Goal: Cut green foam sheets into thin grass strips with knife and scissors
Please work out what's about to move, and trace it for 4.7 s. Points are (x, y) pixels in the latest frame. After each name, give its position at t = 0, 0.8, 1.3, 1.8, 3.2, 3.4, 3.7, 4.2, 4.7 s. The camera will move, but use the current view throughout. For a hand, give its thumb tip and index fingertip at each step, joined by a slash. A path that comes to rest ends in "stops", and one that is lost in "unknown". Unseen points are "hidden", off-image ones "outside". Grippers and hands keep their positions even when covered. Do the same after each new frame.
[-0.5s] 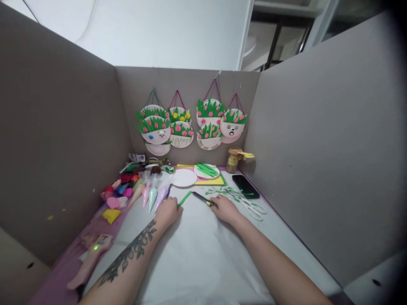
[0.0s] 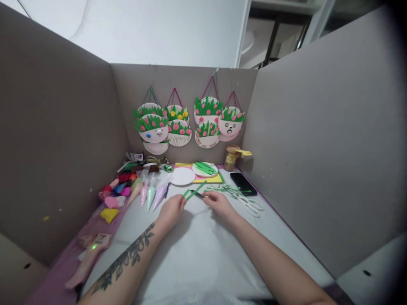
white-handled scissors: (246, 202) (246, 202) (246, 202) (246, 202) (249, 204) (255, 202) (232, 187) (199, 209) (197, 210)
green foam strip: (194, 192) (190, 195) (167, 189) (175, 192) (177, 193) (174, 189) (179, 184) (168, 184) (169, 186)
left hand: (183, 200)/(183, 205) (196, 203)/(196, 206) (181, 190)/(178, 198) (186, 195)/(182, 203) (186, 196)/(183, 204) (184, 191)/(180, 200) (189, 185)/(186, 192) (181, 185)/(179, 186) (181, 187)/(179, 188)
right hand: (204, 199)/(202, 197) (196, 203)/(198, 204) (212, 196)/(211, 198) (239, 183)/(246, 179) (252, 208)/(256, 210) (256, 202)/(259, 205) (229, 190)/(227, 194) (199, 226)/(200, 219) (200, 228)/(200, 222)

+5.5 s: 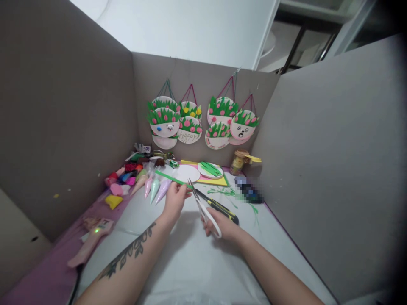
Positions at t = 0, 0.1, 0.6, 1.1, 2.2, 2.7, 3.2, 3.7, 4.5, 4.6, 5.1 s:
green foam strip: (175, 180) (175, 180) (178, 178) (179, 177) (181, 178) (182, 178) (183, 178) (185, 179) (185, 179) stops
left hand: (187, 185)/(186, 185) (187, 185)/(185, 185) (189, 183)/(186, 186) (191, 183)/(187, 187) (193, 183)/(187, 189) (193, 184)/(188, 189) (193, 187)/(190, 191) stops
right hand: (204, 227)/(203, 221) (205, 227)/(203, 221) (211, 230)/(207, 223) (212, 230)/(208, 223) (217, 230)/(213, 224) (219, 229)/(215, 222) stops

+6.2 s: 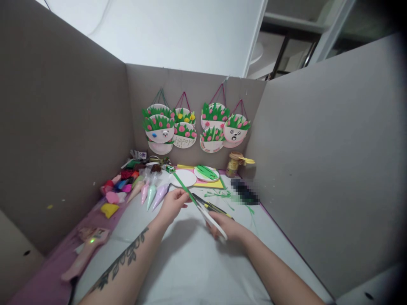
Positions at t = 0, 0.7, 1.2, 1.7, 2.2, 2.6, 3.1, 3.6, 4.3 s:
green foam strip: (185, 188) (186, 189) (186, 191) (188, 192) (188, 192) (189, 194) (189, 195) stops

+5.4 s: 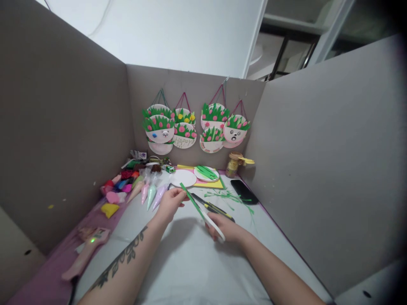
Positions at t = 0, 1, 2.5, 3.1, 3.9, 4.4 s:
white-handled scissors: (204, 215) (204, 213) (205, 216) (206, 215) (218, 194) (220, 196)
green foam strip: (193, 201) (194, 204) (195, 212) (194, 214) (208, 205) (192, 196)
left hand: (188, 192)/(185, 196) (190, 194)/(186, 198) (189, 195)/(186, 199) (190, 196)/(187, 200) (205, 225)/(208, 224) (179, 189)/(178, 193)
right hand: (212, 235)/(209, 228) (213, 234)/(209, 227) (214, 234)/(210, 227) (214, 232)/(211, 227) (209, 207)/(211, 209) (209, 206)/(211, 203)

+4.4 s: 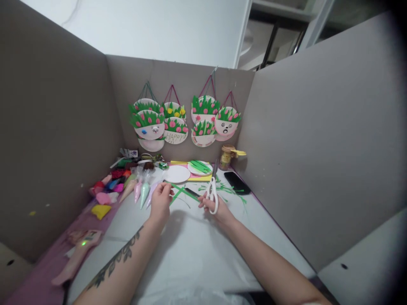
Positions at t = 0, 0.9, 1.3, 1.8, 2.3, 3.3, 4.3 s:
white-handled scissors: (212, 189) (210, 192) (214, 190) (225, 200) (227, 204) stops
green foam strip: (185, 191) (190, 197) (181, 190) (179, 187) (198, 201) (192, 194) (193, 199)
left hand: (171, 185)/(170, 189) (197, 203)/(195, 208) (189, 195)/(188, 201) (188, 194)/(185, 199) (201, 210)/(197, 215) (190, 196)/(187, 202) (194, 201)/(193, 208)
right hand: (202, 200)/(205, 197) (199, 205)/(204, 200) (205, 201)/(210, 197) (230, 205)/(230, 203) (213, 193)/(211, 196) (188, 200)/(192, 201) (194, 197)/(195, 199)

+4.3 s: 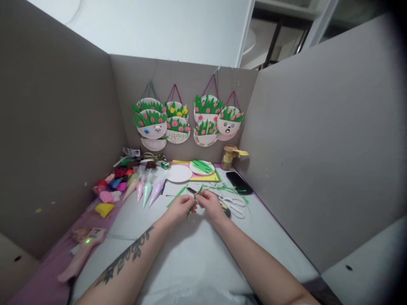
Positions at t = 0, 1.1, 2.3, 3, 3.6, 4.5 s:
green foam strip: (196, 198) (197, 195) (198, 195) (186, 196) (176, 190) (187, 197)
left hand: (196, 200)/(196, 207) (191, 200)/(191, 207) (194, 201)/(199, 198) (190, 192)/(175, 176) (175, 182)/(162, 172) (190, 191)/(189, 189)
right hand: (196, 196)/(197, 198) (201, 191)/(200, 193) (195, 201)/(194, 202) (189, 204)/(191, 207) (192, 203)/(195, 204) (190, 207)/(195, 210)

